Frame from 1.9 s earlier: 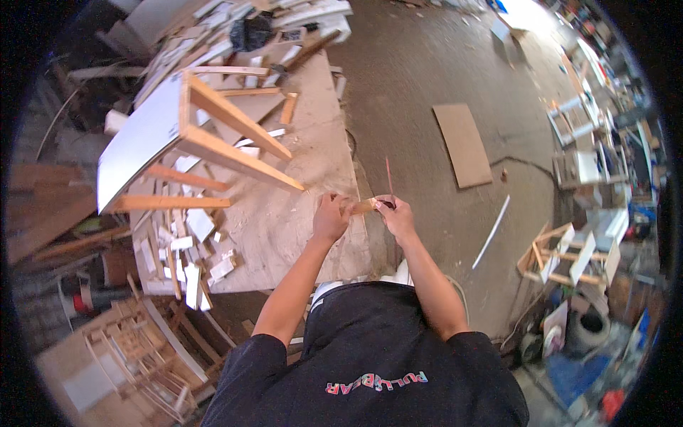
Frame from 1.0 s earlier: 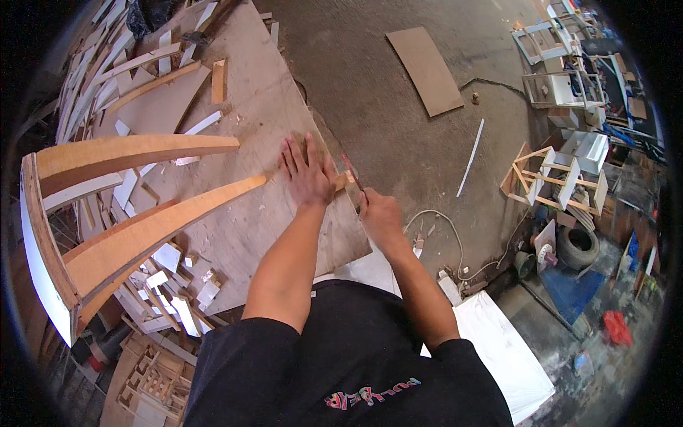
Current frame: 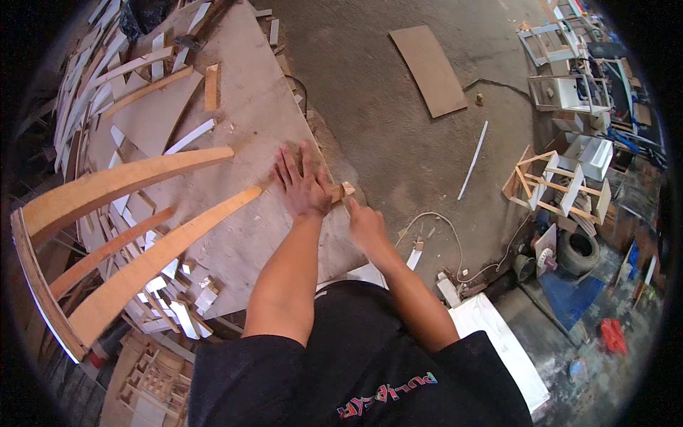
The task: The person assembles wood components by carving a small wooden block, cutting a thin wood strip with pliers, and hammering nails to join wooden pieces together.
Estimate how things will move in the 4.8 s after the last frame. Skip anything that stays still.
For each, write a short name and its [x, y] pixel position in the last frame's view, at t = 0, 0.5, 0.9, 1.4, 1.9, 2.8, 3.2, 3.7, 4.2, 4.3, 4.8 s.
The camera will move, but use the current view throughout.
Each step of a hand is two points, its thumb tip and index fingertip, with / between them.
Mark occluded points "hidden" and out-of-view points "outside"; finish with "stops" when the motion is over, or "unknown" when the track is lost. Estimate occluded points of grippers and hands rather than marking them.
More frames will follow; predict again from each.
small wooden block: [337, 192] [336, 194] [336, 193] [336, 191] hidden hidden [335, 195] [339, 193] [333, 190] [334, 190] [407, 261]
reddish hacksaw blade: [347, 203] [345, 195] [346, 208] [346, 209] [346, 206] [344, 200] [345, 205] [401, 242] [412, 224] [414, 221] [456, 225]
right hand: [354, 211]/[352, 206] [350, 208]/[349, 199] [349, 207]/[352, 211] [352, 205]/[354, 212] [349, 207]/[352, 210] [349, 204]/[355, 219] [349, 208]/[351, 218] [401, 247]/[401, 251] [413, 222]/[414, 233] [416, 217]/[416, 227] [437, 247]/[424, 244]

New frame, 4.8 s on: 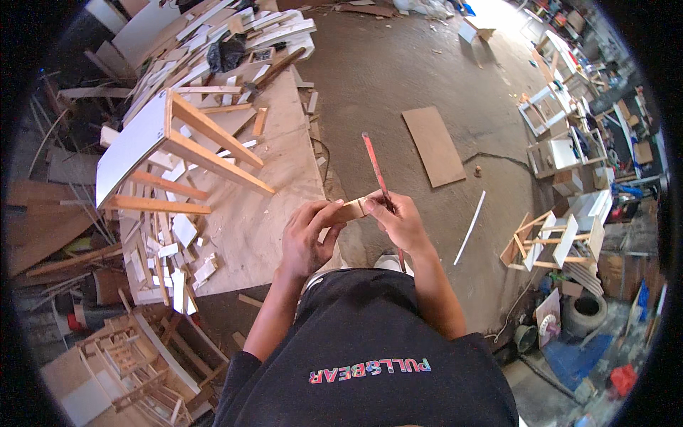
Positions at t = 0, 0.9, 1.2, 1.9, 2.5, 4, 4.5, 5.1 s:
small wooden block: [348, 211] [369, 242] [363, 241] [297, 228] [267, 245] [342, 129] [314, 95] [301, 70]
reddish hacksaw blade: [383, 190] [389, 214] [384, 214] [360, 202] [327, 238] [288, 218] stops
tiny wood offcut: hidden hidden hidden [340, 204] hidden [289, 159] hidden hidden
left hand: [339, 227]/[340, 203] [380, 253]/[363, 233] [372, 254]/[357, 235] [301, 238]/[298, 218] [248, 239]/[273, 222] [337, 120]/[353, 135] [307, 93]/[322, 99] [300, 68]/[305, 71]
right hand: [368, 201]/[364, 207] [383, 221]/[384, 243] [376, 220]/[376, 243] [350, 198]/[339, 212] [306, 212]/[305, 217] [345, 113]/[342, 118] [321, 80]/[319, 89] [282, 60]/[273, 54]

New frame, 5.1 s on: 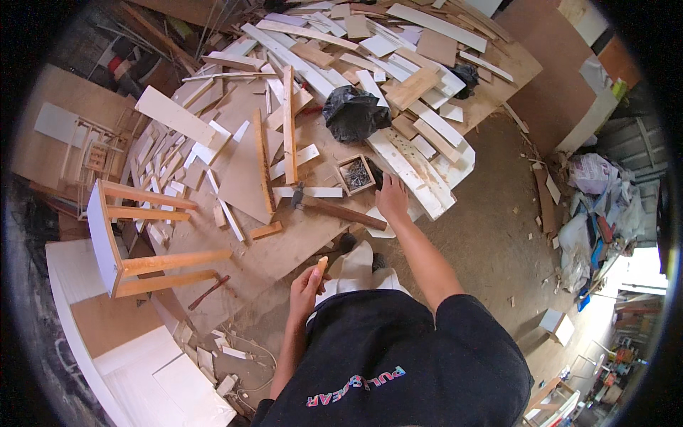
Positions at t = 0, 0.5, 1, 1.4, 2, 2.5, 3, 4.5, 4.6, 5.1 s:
small wooden block: [321, 267] [309, 210] [311, 210] [295, 168] [283, 185] [275, 152] [309, 175] [264, 205] [262, 204] [254, 206]
red-handled snips: hidden [312, 110] [312, 110] [313, 111] [320, 125] [319, 129] [343, 153] [299, 182] [298, 181] [303, 185]
black plastic bag: [354, 113] [354, 113] [354, 113] [354, 113] [361, 114] [329, 155] [297, 164] stops
left hand: [317, 269]/[326, 268] [306, 219]/[311, 208] [308, 214]/[315, 211] [292, 173]/[298, 173] [278, 186]/[287, 186] [285, 151]/[277, 141] [324, 173]/[322, 161] [272, 213]/[266, 202] [272, 213]/[264, 204] [263, 202]/[264, 200]
right hand: [380, 191]/[386, 174] [388, 183]/[397, 181] [371, 174]/[378, 161] [321, 121]/[318, 110] [326, 134]/[332, 133] [346, 133]/[346, 150] [335, 189]/[318, 160] [337, 181]/[305, 145] [332, 183]/[305, 146] [327, 190]/[311, 161]

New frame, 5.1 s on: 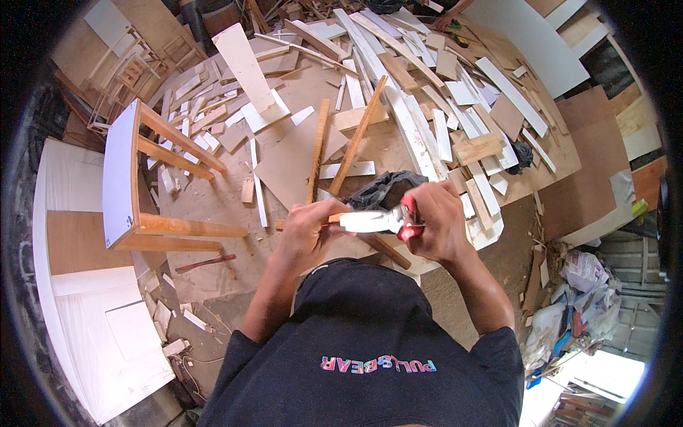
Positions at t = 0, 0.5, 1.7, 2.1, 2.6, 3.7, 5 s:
small wooden block: [336, 219] [338, 218] [342, 212] [341, 213] [345, 210] [351, 222] [360, 241]
red-handled snips: [393, 219] [390, 213] [399, 210] [401, 209] [402, 209] [395, 220] [406, 237]
left hand: [354, 223]/[346, 215] [359, 232]/[340, 216] [363, 224]/[341, 215] [361, 222]/[341, 216] [361, 220]/[344, 213] [374, 236]/[350, 220] [384, 252]/[354, 242]
right hand: [405, 229]/[405, 198] [415, 224]/[409, 192] [419, 221]/[420, 203] [419, 218]/[422, 198] [415, 218]/[420, 197] [414, 232]/[418, 208] [417, 254]/[426, 228]

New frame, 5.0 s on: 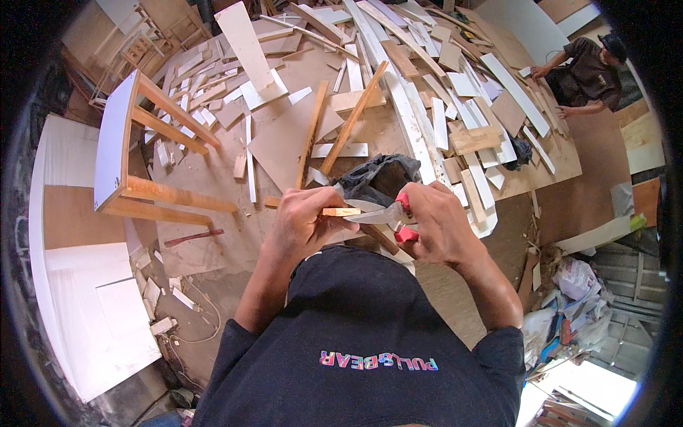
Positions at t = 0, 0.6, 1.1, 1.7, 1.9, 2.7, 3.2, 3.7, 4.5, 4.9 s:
small wooden block: [339, 211] [360, 215] [415, 240] [432, 267] [436, 267] [433, 267] [389, 243] [333, 228] [288, 223] [276, 211]
red-handled snips: [391, 215] [406, 218] [447, 240] [455, 257] [456, 256] [459, 259] [425, 224] [362, 226] [325, 225] [309, 211]
left hand: [364, 225]/[333, 213] [379, 227]/[361, 219] [430, 246]/[419, 240] [445, 271]/[434, 267] [447, 275]/[439, 269] [447, 276]/[433, 271] [400, 250]/[388, 242] [335, 235]/[322, 216] [287, 229]/[285, 212] [272, 216]/[273, 205]
right hand: [401, 233]/[411, 206] [417, 235]/[425, 211] [455, 252]/[466, 230] [470, 267]/[472, 249] [471, 263]/[473, 247] [466, 270]/[466, 247] [426, 245]/[422, 214] [358, 244]/[359, 213] [318, 238]/[320, 211] [315, 230]/[300, 193]

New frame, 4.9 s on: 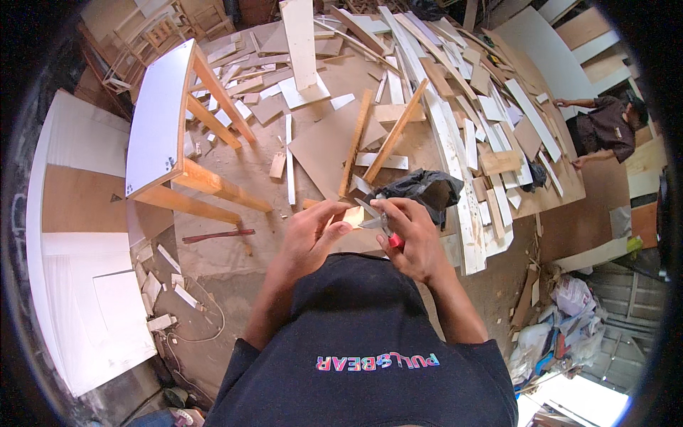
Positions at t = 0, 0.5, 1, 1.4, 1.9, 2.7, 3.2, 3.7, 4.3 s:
small wooden block: [351, 218] [339, 192] [325, 182] [316, 174] [321, 170] [327, 172] [352, 199] [415, 220] [435, 271]
red-handled snips: [382, 221] [372, 197] [361, 187] [356, 182] [360, 178] [371, 176] [389, 213] [437, 246] [464, 243]
left hand: [350, 223]/[345, 211] [339, 199]/[330, 185] [328, 188]/[320, 177] [318, 179]/[310, 168] [318, 179]/[315, 158] [323, 179]/[322, 158] [349, 205]/[348, 187] [416, 228]/[411, 213] [439, 274]/[438, 272]
right hand: [384, 239]/[378, 203] [379, 216]/[366, 184] [372, 205]/[355, 169] [362, 194]/[349, 164] [365, 194]/[354, 160] [368, 185]/[367, 156] [381, 222]/[389, 198] [428, 252]/[436, 230] [459, 240]/[459, 233]

